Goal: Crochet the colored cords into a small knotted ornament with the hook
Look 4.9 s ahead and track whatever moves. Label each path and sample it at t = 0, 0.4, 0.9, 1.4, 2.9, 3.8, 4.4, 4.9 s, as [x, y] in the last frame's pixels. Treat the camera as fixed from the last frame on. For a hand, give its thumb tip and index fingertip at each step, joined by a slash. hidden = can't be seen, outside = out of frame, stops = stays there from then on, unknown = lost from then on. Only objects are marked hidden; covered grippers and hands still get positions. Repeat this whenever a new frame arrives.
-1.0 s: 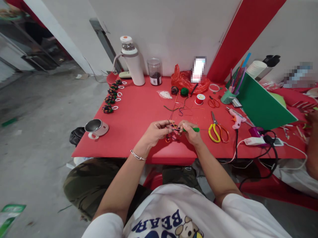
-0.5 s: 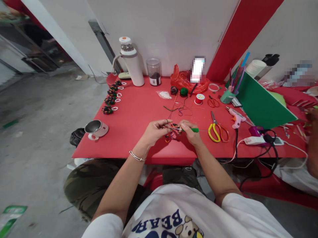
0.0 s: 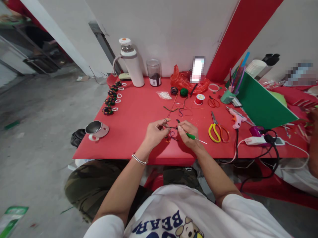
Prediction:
left hand: [170, 129]/[171, 124] [172, 128]/[171, 120] [172, 130]/[172, 123] [174, 130]/[173, 125] [169, 131]/[171, 124] [177, 128]/[173, 117] [168, 134]/[172, 124] [178, 131]/[177, 123]
right hand: [179, 127]/[178, 134] [175, 130]/[175, 134] [173, 138]/[173, 133] [182, 127]/[177, 135] [180, 140]/[176, 133] [182, 134]/[177, 131] [180, 142]/[177, 135] [191, 124]/[178, 132]

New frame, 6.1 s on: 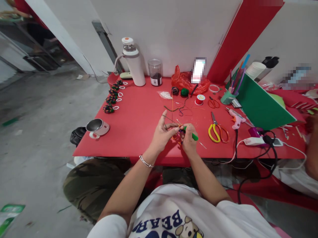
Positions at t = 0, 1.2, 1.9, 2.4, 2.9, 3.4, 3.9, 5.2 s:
left hand: [180, 127]/[165, 111] [176, 127]/[163, 110] [172, 135]/[167, 112] [172, 134]/[168, 113] [171, 134]/[168, 112] [171, 135]/[169, 113] [172, 135]/[169, 114] [174, 135]/[170, 117]
right hand: [189, 124]/[181, 130] [183, 129]/[178, 130] [184, 121]/[180, 131] [181, 123]/[181, 134] stops

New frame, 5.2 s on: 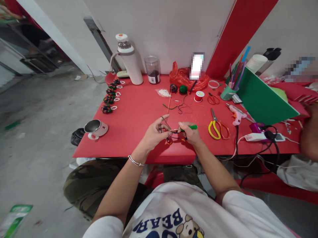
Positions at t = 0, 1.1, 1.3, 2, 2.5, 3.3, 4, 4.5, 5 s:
green-handled crochet hook: [191, 128] [191, 129] [189, 133] [186, 135] [189, 131] [183, 139] [190, 139] [186, 139] [188, 140]
multicolored crocheted cord ornament: [174, 134] [172, 135] [170, 134] [164, 137] [174, 134] [172, 133] [168, 137] [173, 134] [167, 140]
left hand: [173, 133]/[169, 115] [170, 132]/[166, 114] [171, 130]/[164, 112] [169, 130]/[165, 117] [172, 129]/[171, 115] [175, 127]/[165, 113] [167, 134]/[168, 119] [175, 129]/[170, 115] [168, 137]/[172, 125]
right hand: [178, 122]/[178, 132] [178, 124]/[180, 134] [175, 127]/[179, 137] [174, 136]/[174, 135] [179, 123]/[175, 132] [175, 133]/[172, 134] [178, 138]/[174, 139] [179, 129]/[174, 134] [179, 141]/[174, 138]

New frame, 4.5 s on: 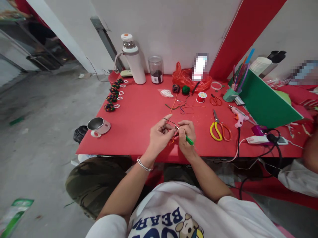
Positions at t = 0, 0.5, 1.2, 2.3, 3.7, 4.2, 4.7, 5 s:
green-handled crochet hook: [188, 139] [190, 140] [189, 139] [197, 129] [196, 130] [196, 131] [194, 134] [193, 138]
multicolored crocheted cord ornament: [175, 134] [169, 139] [174, 136] [177, 138] [176, 137] [175, 138] [175, 135] [175, 135]
left hand: [177, 129]/[172, 115] [170, 137]/[174, 125] [177, 132]/[177, 120] [178, 137]/[177, 127] [175, 135]/[176, 126] [174, 137]/[175, 127] [173, 134]/[174, 125] [172, 132]/[173, 123]
right hand: [181, 129]/[176, 134] [181, 141]/[176, 138] [180, 131]/[176, 136] [186, 126]/[183, 136] [184, 126]/[183, 136] [182, 127]/[180, 137] [180, 128]/[181, 137] [179, 130]/[179, 137]

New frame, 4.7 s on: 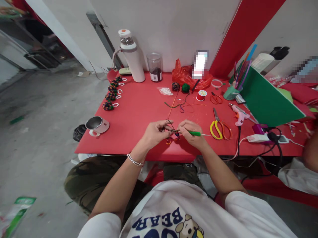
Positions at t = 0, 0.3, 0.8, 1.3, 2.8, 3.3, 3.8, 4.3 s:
green-handled crochet hook: [194, 133] [192, 137] [193, 137] [186, 138] [192, 136] [187, 140] [199, 138] [189, 141]
multicolored crocheted cord ornament: [174, 134] [175, 133] [175, 133] [176, 128] [177, 134] [174, 136] [169, 138] [178, 134]
left hand: [172, 133]/[174, 124] [172, 131]/[172, 122] [175, 131]/[174, 121] [177, 125]/[174, 114] [178, 129]/[176, 118] [174, 132]/[176, 119] [171, 134]/[175, 126] [181, 129]/[180, 119]
right hand: [180, 127]/[180, 136] [178, 129]/[179, 136] [180, 129]/[178, 136] [177, 134]/[175, 130] [182, 126]/[178, 133] [182, 143]/[177, 134] [185, 135]/[182, 138] [184, 135]/[180, 133]

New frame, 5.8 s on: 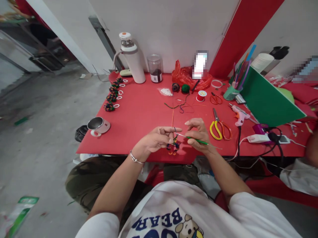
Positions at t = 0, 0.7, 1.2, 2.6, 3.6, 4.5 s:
green-handled crochet hook: [198, 140] [188, 136] [198, 128] [196, 137] [200, 135] [187, 140]
multicolored crocheted cord ornament: [173, 145] [177, 129] [176, 135] [175, 135] [173, 138] [177, 132]
left hand: [174, 143]/[181, 133] [180, 130]/[177, 116] [179, 134]/[178, 126] [175, 132]/[175, 124] [173, 134]/[176, 127] [180, 127]/[178, 118]
right hand: [187, 143]/[183, 140] [180, 127]/[178, 128] [191, 123]/[185, 131] [181, 131]/[183, 137] [185, 134]/[184, 138] [181, 134]/[178, 132]

